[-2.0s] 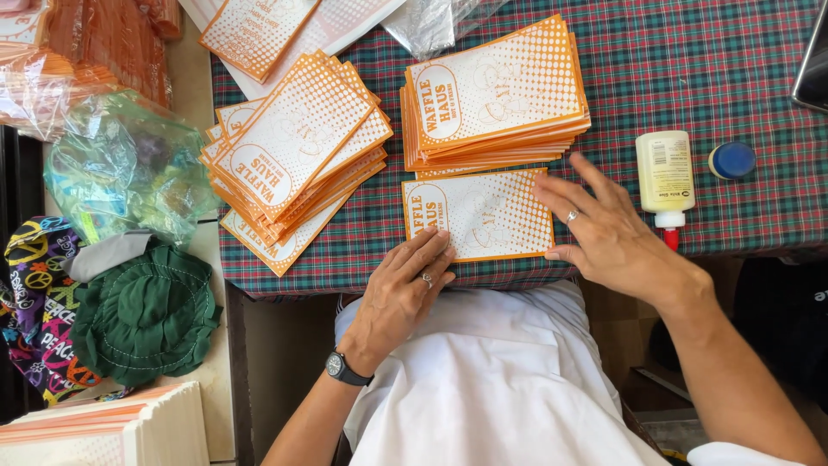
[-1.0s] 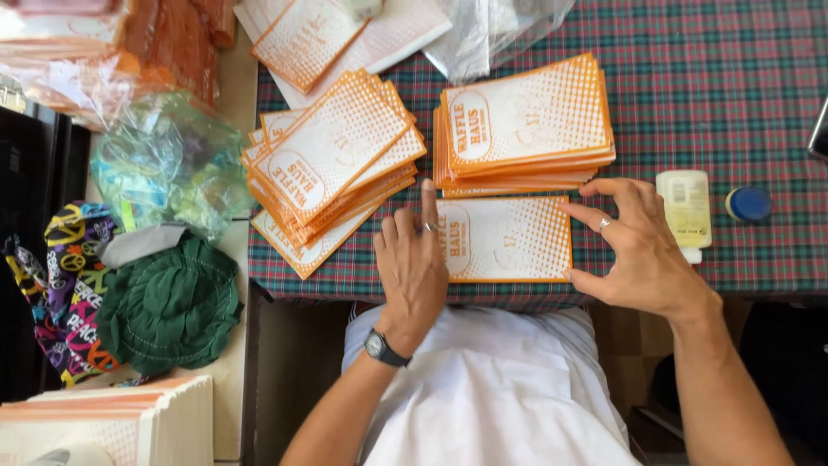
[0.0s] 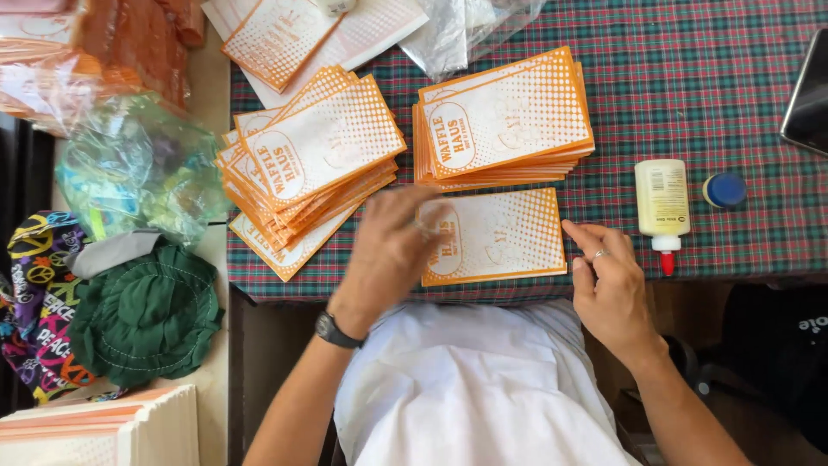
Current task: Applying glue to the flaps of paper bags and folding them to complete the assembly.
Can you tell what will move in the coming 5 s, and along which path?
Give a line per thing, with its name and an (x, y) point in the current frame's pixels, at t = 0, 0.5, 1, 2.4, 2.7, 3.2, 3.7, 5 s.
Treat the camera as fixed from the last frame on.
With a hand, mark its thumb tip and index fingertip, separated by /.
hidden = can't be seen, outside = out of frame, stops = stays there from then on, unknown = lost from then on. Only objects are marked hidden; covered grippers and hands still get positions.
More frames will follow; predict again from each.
orange and white Waffle Haus paper bag: (493, 236) (498, 232) (492, 230) (492, 233) (490, 235) (493, 226) (493, 221) (485, 219)
glue bottle with red nozzle: (662, 203) (662, 203) (662, 203) (662, 203) (662, 203) (661, 203) (632, 203) (634, 259)
left hand: (448, 235)/(449, 210) (470, 224)/(467, 217) (530, 248)/(546, 236) (547, 287)/(558, 210) (546, 290)/(556, 209) (557, 276)/(539, 194) (547, 274)/(537, 188) (528, 273)/(529, 192)
right hand: (583, 259)/(567, 219) (587, 246)/(558, 251) (589, 234)/(555, 206) (576, 258)/(578, 244) (561, 299)/(574, 252) (664, 210)/(671, 190) (613, 218)/(646, 195) (614, 276)/(643, 253)

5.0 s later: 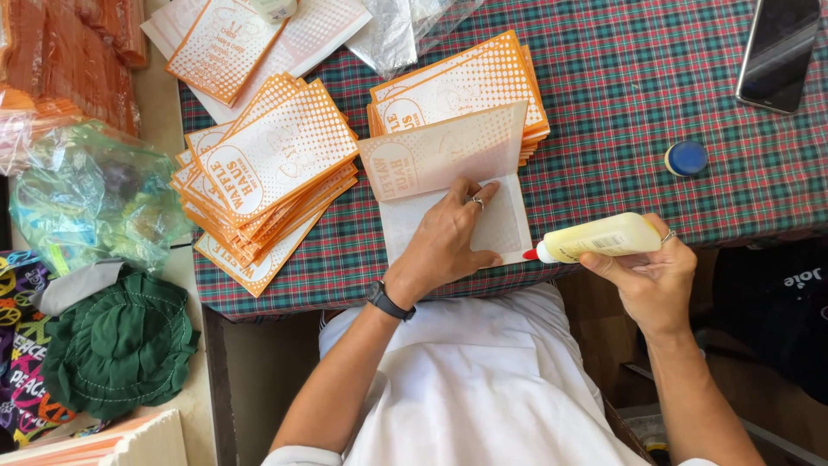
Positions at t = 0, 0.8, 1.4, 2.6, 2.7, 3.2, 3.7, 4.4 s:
orange and white Waffle Haus paper bag: (453, 214) (452, 203) (455, 207) (467, 228) stops
glue bottle with red nozzle: (600, 239) (501, 236) (626, 179) stops
left hand: (500, 264)/(493, 182) (484, 211)/(494, 195) (486, 237)/(492, 237) (476, 291)/(480, 286) (461, 280)/(465, 274) (447, 271)/(454, 265) stops
right hand: (584, 259)/(609, 233) (492, 266)/(504, 234) (637, 170)/(662, 137) (570, 240)/(539, 245) (562, 247)/(543, 248) (534, 265)/(531, 261) stops

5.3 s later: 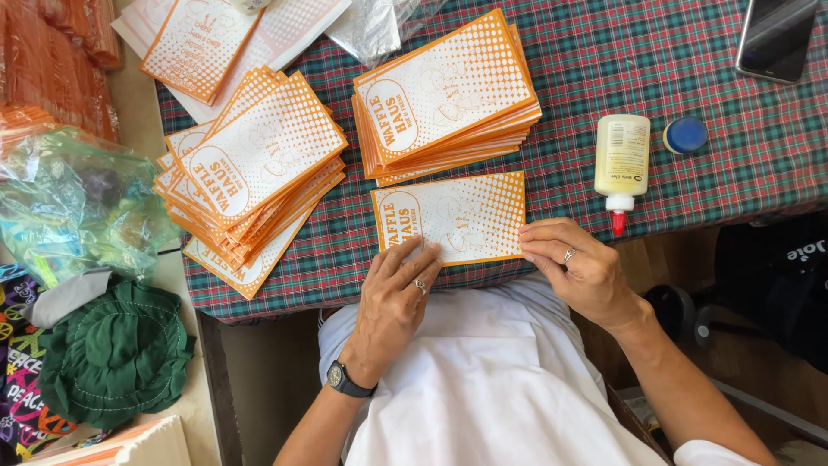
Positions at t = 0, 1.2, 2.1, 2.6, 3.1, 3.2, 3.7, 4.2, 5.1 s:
orange and white Waffle Haus paper bag: (450, 220) (451, 223) (450, 221) (448, 226) (441, 216) (438, 216) (264, 170) (236, 141) (236, 141)
orange and white Waffle Haus paper bag: (444, 85) (444, 85) (444, 85) (444, 85) (444, 85) (444, 85) (450, 163) (447, 219) (453, 219)
left hand: (433, 270)/(443, 264) (408, 276)/(425, 266) (495, 224)/(483, 197) (443, 256)/(371, 194) (461, 276)/(358, 194) (487, 285)/(400, 200) (174, 229)/(208, 164) (452, 261)/(443, 226) (423, 203)/(426, 202)
right hand: (523, 246)/(517, 247) (508, 251)/(501, 193) (509, 259)/(497, 187) (516, 257)/(503, 184) (568, 198)/(536, 167) (531, 158)/(513, 141) (495, 191)/(479, 183) (561, 230)/(522, 195) (518, 214)/(475, 202)

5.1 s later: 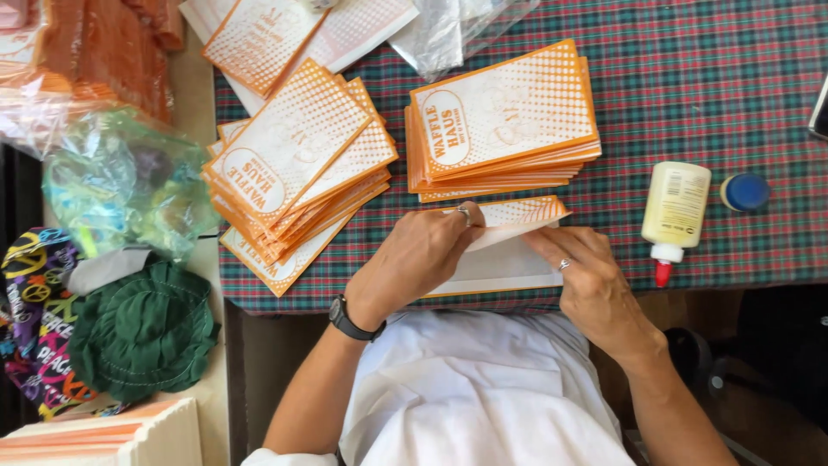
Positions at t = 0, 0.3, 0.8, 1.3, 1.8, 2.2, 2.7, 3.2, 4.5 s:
orange and white Waffle Haus paper bag: (493, 243) (490, 242) (511, 234) (518, 235) (518, 233) (519, 234) (522, 231) stops
left hand: (470, 227)/(472, 226) (488, 328)/(467, 320) (452, 254)/(473, 246) (461, 253)/(471, 257) (473, 274)/(464, 262) (473, 286)/(463, 264) (470, 290)/(462, 267) (469, 288)/(468, 260) (492, 288)/(478, 259)
right hand: (564, 251)/(522, 233) (579, 258)/(531, 219) (529, 292)/(502, 273) (491, 303)/(467, 278) (493, 304)/(465, 280) (492, 302)/(465, 280) (510, 304)/(491, 280) (566, 307)/(577, 271) (527, 316)/(494, 276)

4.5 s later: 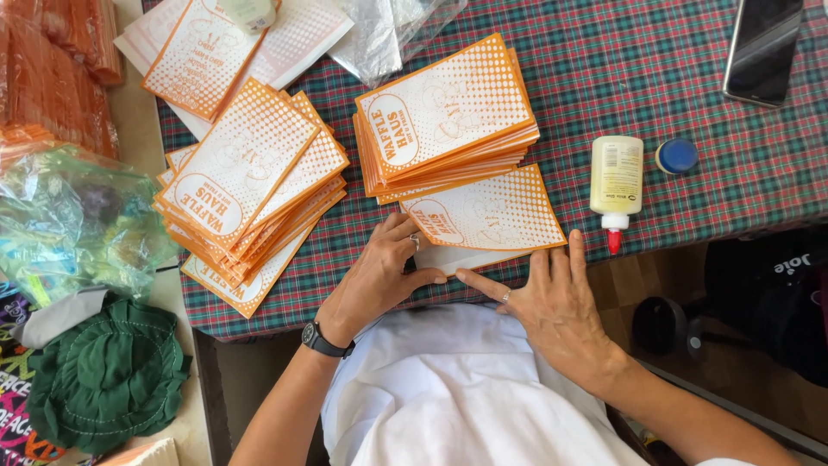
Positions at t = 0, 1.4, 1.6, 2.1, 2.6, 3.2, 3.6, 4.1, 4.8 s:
glue bottle with red nozzle: (616, 181) (616, 181) (616, 181) (616, 181) (613, 181) (608, 184) (599, 159) (622, 229) (601, 240)
left hand: (455, 279)/(438, 252) (445, 277)/(430, 258) (437, 262)/(420, 264) (447, 267)/(425, 183) (515, 223)/(519, 212) (530, 256)/(509, 174) (529, 270)/(509, 172) (534, 282)/(513, 173) (509, 236)/(513, 183)
right hand: (496, 302)/(457, 267) (464, 303)/(442, 274) (457, 323)/(425, 278) (533, 289)/(532, 255) (599, 203)/(657, 153) (587, 198)/(614, 163) (572, 170)/(603, 143) (601, 251)/(620, 222) (579, 255)/(599, 237)

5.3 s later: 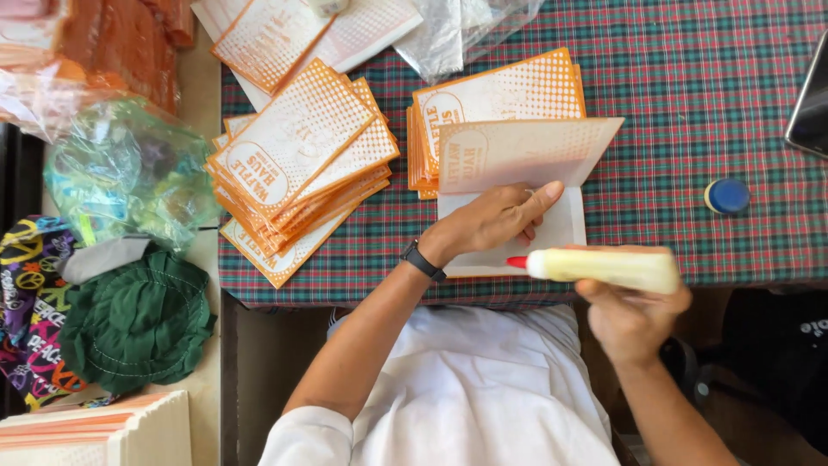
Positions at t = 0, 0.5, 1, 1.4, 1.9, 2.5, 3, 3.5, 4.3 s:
orange and white Waffle Haus paper bag: (511, 207) (511, 207) (512, 206) (518, 226) (524, 228) (512, 226) (513, 225) (513, 228) (488, 257)
glue bottle with red nozzle: (603, 268) (571, 267) (549, 258) (682, 225) (663, 219) stops
left hand: (559, 183)/(539, 230) (555, 184)/(540, 230) (552, 178)/(542, 228) (545, 321)/(549, 322) (485, 282)/(486, 272) (471, 268)/(478, 259) (479, 271)/(479, 260) (477, 265)/(477, 261) (534, 279)/(536, 227)
right hand: (566, 281)/(598, 254) (549, 280)/(574, 262) (528, 279)/(552, 249) (678, 223)/(707, 198) (607, 255)/(608, 256) (573, 272)/(566, 261) (573, 265)/(565, 264) (580, 266)/(569, 201) (545, 284)/(543, 222)

